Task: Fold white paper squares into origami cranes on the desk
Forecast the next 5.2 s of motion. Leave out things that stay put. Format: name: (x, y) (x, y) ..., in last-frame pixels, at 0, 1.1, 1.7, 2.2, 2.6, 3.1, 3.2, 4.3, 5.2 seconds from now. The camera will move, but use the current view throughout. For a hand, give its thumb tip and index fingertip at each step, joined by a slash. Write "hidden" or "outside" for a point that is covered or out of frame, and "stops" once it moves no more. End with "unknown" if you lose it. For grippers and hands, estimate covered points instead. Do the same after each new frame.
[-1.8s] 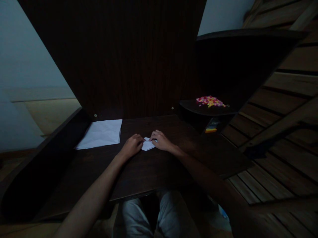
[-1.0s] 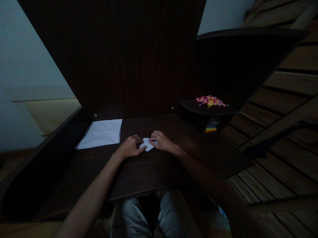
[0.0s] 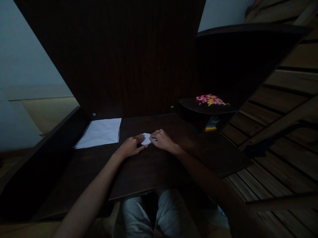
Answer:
left hand: (147, 147)/(147, 138) (147, 144)/(148, 140) (143, 141)/(147, 138) (142, 141)/(147, 138) (137, 144)/(147, 142) (139, 141)/(145, 135) (139, 141)/(143, 133) (146, 142)/(141, 139) (145, 141)/(145, 136)
right hand: (150, 139)/(150, 140) (151, 138)/(149, 139) (148, 140)/(146, 139) (149, 138)/(146, 137) (152, 139)/(147, 137) (149, 138)/(147, 136) (150, 137)/(147, 136) (149, 140)/(149, 137) (149, 140)/(148, 131)

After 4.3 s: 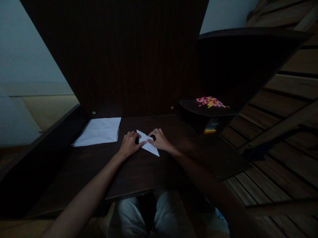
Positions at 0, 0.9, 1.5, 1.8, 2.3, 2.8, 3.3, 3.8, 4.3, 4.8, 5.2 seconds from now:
folded white origami paper: (148, 143) (145, 142) (143, 140) (143, 138) (147, 136) (145, 131) (145, 133) (146, 134) (149, 136) (150, 137) (149, 140)
left hand: (145, 142)/(140, 139) (144, 141)/(144, 136) (139, 135)/(138, 133) (137, 134)/(138, 133) (144, 137)/(145, 132) (144, 135)/(142, 127) (143, 135)/(143, 130) (144, 136)/(144, 131) (141, 134)/(145, 133) (145, 135)/(145, 132) (148, 139)/(146, 136)
right hand: (147, 140)/(148, 137) (148, 140)/(147, 131) (146, 138)/(150, 128) (145, 138)/(150, 128) (147, 134)/(149, 130) (146, 137)/(141, 135) (147, 137)/(140, 134) (146, 133)/(147, 131) (146, 135)/(149, 132) (146, 136)/(148, 132) (146, 134)/(146, 134)

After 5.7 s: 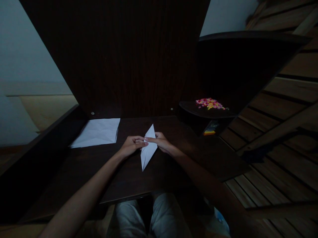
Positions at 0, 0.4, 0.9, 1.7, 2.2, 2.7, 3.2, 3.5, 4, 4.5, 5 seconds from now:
folded white origami paper: (149, 145) (150, 146) (151, 145) (147, 145) (142, 137) (141, 138) (143, 139) (144, 141) (145, 143) (142, 138) (139, 137)
left hand: (149, 144)/(148, 142) (151, 145)/(149, 144) (151, 148)/(149, 146) (151, 146)/(150, 144) (144, 137)/(142, 136) (144, 136)/(142, 137) (146, 139)/(144, 138) (148, 141)/(146, 139) (150, 144)/(150, 140) (146, 137)/(144, 135) (142, 133)/(141, 133)
right hand: (144, 140)/(146, 138) (145, 138)/(148, 138) (148, 134)/(150, 137) (146, 135)/(148, 135) (148, 134)/(149, 135) (148, 133)/(148, 137) (145, 136)/(148, 139) (145, 137)/(149, 139) (148, 133)/(151, 139) (146, 135)/(149, 141) (143, 141)/(147, 145)

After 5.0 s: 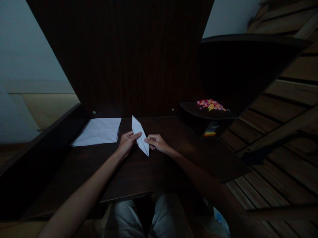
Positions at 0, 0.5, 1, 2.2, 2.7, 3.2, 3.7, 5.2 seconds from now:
folded white origami paper: (141, 136) (144, 139) (147, 142) (147, 143) (146, 141) stops
left hand: (143, 133)/(142, 133) (143, 133)/(144, 140) (148, 139)/(149, 140) (148, 137)/(147, 140) (146, 135)/(145, 139) (147, 138)/(146, 137) (146, 138)/(144, 135) (144, 137)/(140, 133)
right hand: (144, 140)/(148, 145) (145, 137)/(151, 142) (147, 134)/(150, 137) (149, 132)/(151, 136) (147, 137)/(149, 139) (147, 137)/(148, 135) (148, 137)/(149, 133) (147, 137)/(150, 133)

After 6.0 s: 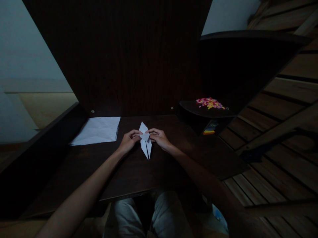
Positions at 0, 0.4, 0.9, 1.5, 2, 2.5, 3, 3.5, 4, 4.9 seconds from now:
left hand: (144, 137)/(142, 135) (144, 135)/(141, 134) (143, 135)/(141, 134) (143, 134)/(139, 132) (142, 138)/(141, 134) (141, 141)/(143, 137) (141, 140)/(141, 134) (144, 141)/(143, 134) (145, 140)/(147, 140) (142, 144)/(144, 141)
right hand: (147, 136)/(147, 133) (147, 134)/(148, 131) (148, 135)/(150, 133) (147, 134)/(150, 130) (147, 137)/(150, 131) (147, 139)/(146, 141) (146, 142)/(144, 137) (145, 142)/(143, 136) (149, 141)/(145, 143) (147, 142)/(144, 139)

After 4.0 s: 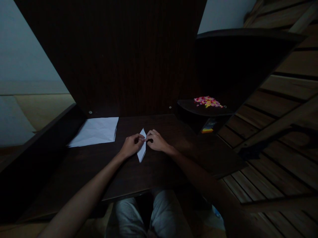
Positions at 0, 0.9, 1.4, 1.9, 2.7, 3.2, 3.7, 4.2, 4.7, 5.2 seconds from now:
folded white origami paper: (142, 144) (142, 140) (143, 139) (144, 137) (139, 135) (142, 138) stops
left hand: (144, 140)/(145, 140) (140, 144)/(143, 141) (142, 144)/(142, 140) (136, 143)/(143, 134) (140, 133)/(136, 128) (143, 136)/(138, 133) (142, 134)/(138, 134) (140, 134)/(138, 134) (141, 136)/(139, 134) (142, 136)/(141, 135)
right hand: (148, 141)/(144, 143) (146, 141)/(143, 139) (144, 141)/(143, 139) (147, 136)/(144, 132) (144, 135)/(145, 133) (143, 135)/(147, 134) (145, 135)/(148, 133) (145, 136)/(142, 136) (143, 138)/(144, 136) (143, 138)/(146, 136)

